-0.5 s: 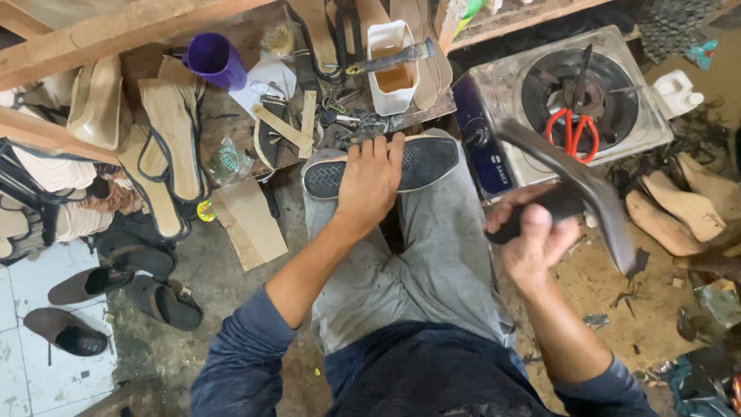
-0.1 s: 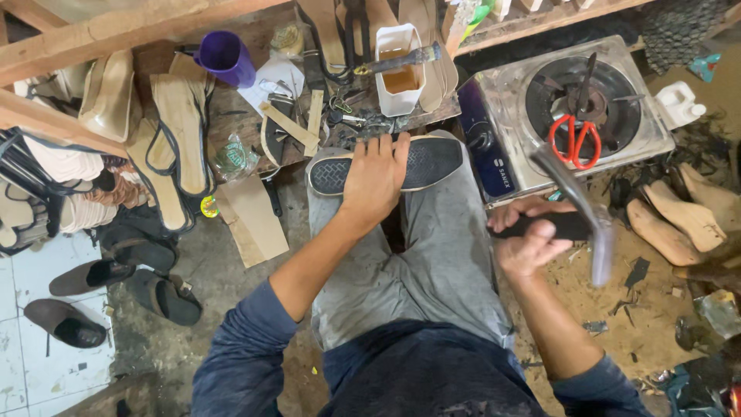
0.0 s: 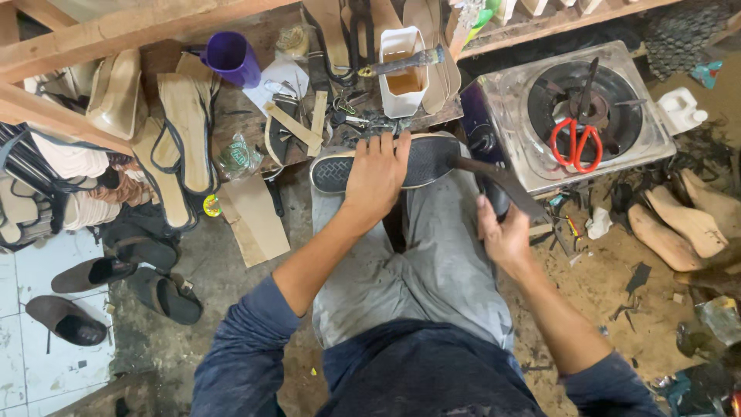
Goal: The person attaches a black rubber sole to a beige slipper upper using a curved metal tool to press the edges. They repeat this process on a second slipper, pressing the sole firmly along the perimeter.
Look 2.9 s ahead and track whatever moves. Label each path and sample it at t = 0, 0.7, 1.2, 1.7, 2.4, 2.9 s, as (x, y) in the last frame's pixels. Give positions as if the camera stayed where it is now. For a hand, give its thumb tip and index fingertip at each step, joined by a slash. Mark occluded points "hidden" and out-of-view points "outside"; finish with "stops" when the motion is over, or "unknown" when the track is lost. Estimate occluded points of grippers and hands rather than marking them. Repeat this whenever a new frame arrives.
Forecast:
beige slipper with black sole on a wooden last: (387, 166) (423, 178) (434, 245) (452, 249) (428, 252) (409, 256)
curved metal tool with black handle: (500, 189) (470, 335) (499, 283) stops
left hand: (392, 173)/(403, 132) (445, 212)/(416, 130) (414, 183)/(416, 151) (392, 188)/(410, 139) (373, 169)/(409, 148) (322, 163)/(372, 172)
right hand: (490, 200)/(495, 189) (477, 297)/(487, 265) (449, 310)/(461, 273) (486, 315)/(458, 276) (448, 330)/(472, 279) (438, 316)/(435, 293)

